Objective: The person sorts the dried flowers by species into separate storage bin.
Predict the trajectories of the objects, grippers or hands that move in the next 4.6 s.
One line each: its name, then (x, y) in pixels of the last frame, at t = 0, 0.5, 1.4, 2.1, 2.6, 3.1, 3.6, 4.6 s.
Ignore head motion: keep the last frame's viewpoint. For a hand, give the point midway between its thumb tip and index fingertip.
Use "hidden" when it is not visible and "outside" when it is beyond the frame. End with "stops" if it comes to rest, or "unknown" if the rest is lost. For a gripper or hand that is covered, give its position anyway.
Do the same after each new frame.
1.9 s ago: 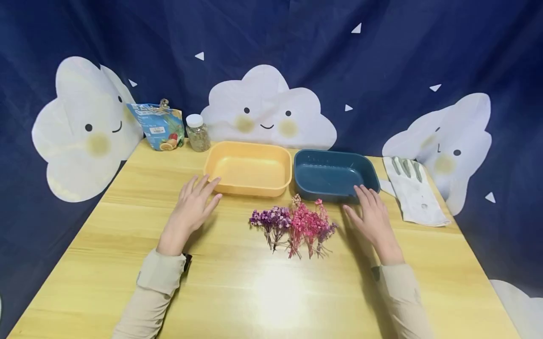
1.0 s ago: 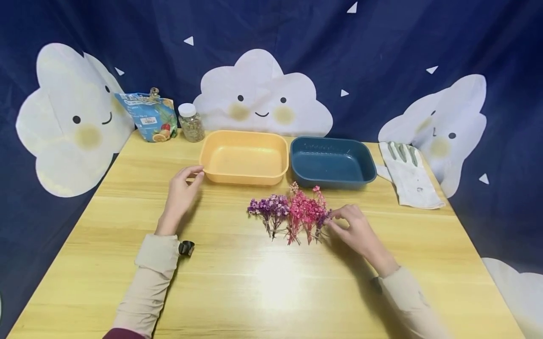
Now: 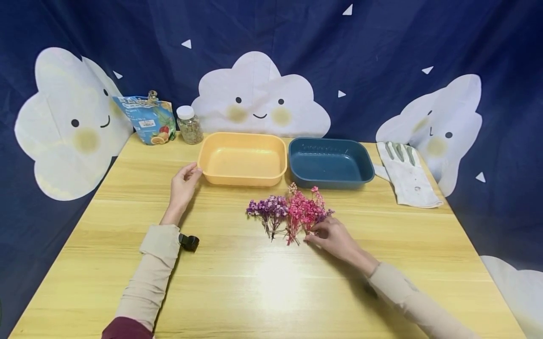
pink dried flower sprig: (311, 211) (311, 210) (322, 204) (323, 197) (316, 195) (302, 197) (292, 183) (254, 146)
right hand: (308, 236) (307, 237) (313, 232) (315, 227) (315, 225) (314, 223) (298, 209) (260, 164)

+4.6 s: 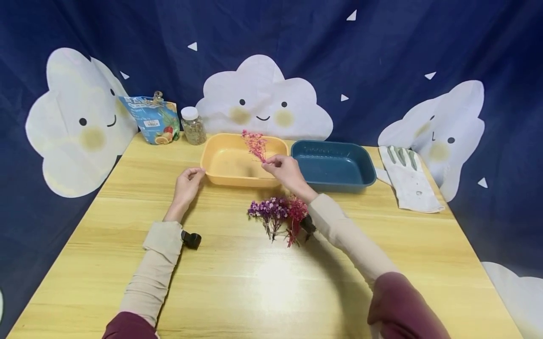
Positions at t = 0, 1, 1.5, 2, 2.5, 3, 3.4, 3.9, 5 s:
pink dried flower sprig: (256, 147) (228, 169) (224, 170) stops
pink dried flower sprig: (300, 211) (300, 211) (300, 211) (300, 211) (300, 211) (300, 211) (299, 213) (299, 212) (299, 173)
right hand: (262, 165) (245, 171) (254, 165) (284, 183) (299, 224) (297, 242) (295, 238) (297, 238) (299, 198)

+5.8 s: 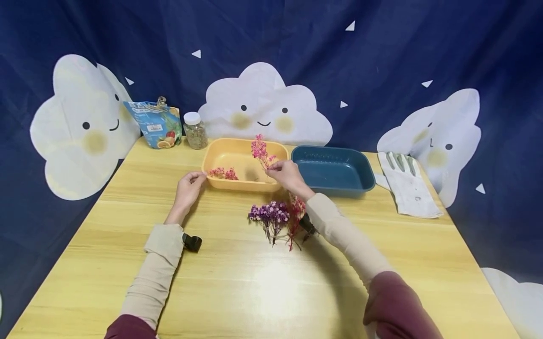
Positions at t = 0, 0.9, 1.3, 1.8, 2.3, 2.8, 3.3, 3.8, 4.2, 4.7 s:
pink dried flower sprig: (261, 152) (246, 167) stops
pink dried flower sprig: (296, 218) (296, 218) (296, 218) (296, 218) (296, 218) (296, 218) (294, 210) (297, 209) (301, 208) (307, 205)
right hand: (264, 173) (252, 172) (255, 170) (272, 184) (291, 220) (294, 240) (290, 243) (297, 242) (302, 241) (306, 241)

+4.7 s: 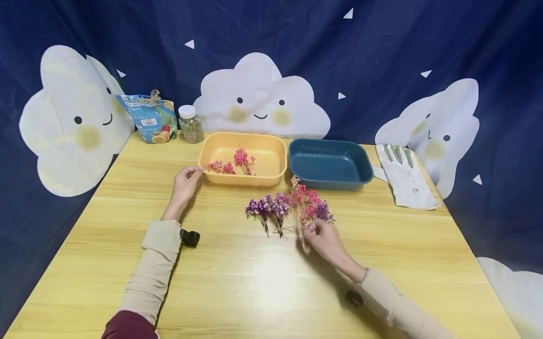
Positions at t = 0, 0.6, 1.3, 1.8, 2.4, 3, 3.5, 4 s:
pink dried flower sprig: (305, 201) (307, 198) (292, 200) (298, 196) (294, 181) (267, 146) (247, 154) (248, 156)
right hand: (304, 235) (306, 234) (299, 237) (302, 235) (295, 220) (273, 176) (257, 169) (261, 166)

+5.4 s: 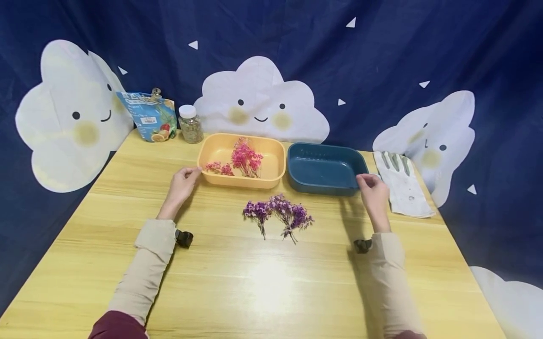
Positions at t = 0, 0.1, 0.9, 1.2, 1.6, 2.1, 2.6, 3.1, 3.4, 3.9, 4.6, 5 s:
purple dried flower sprig: (258, 213) (258, 213) (258, 213) (257, 210) (256, 207) (251, 201) (247, 202) (243, 199) (241, 188) (273, 171) (309, 154) (313, 155)
left hand: (195, 169) (194, 170) (261, 230) (259, 231) (248, 228) (243, 215) (241, 218) (230, 212) (231, 203) (262, 186) (301, 166) (305, 167)
right hand: (358, 176) (364, 178) (368, 184) stops

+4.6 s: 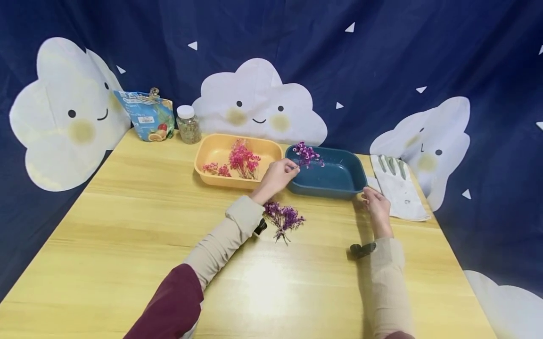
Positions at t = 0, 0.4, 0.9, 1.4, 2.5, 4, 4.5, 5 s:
purple dried flower sprig: (306, 156) (311, 158) (308, 174) stops
purple dried flower sprig: (292, 220) (292, 220) (292, 220) (292, 220) (292, 220) (294, 204) (301, 179) (306, 166)
left hand: (298, 168) (302, 170) (304, 174) (300, 173) (282, 231) (288, 223) (293, 198) (300, 179)

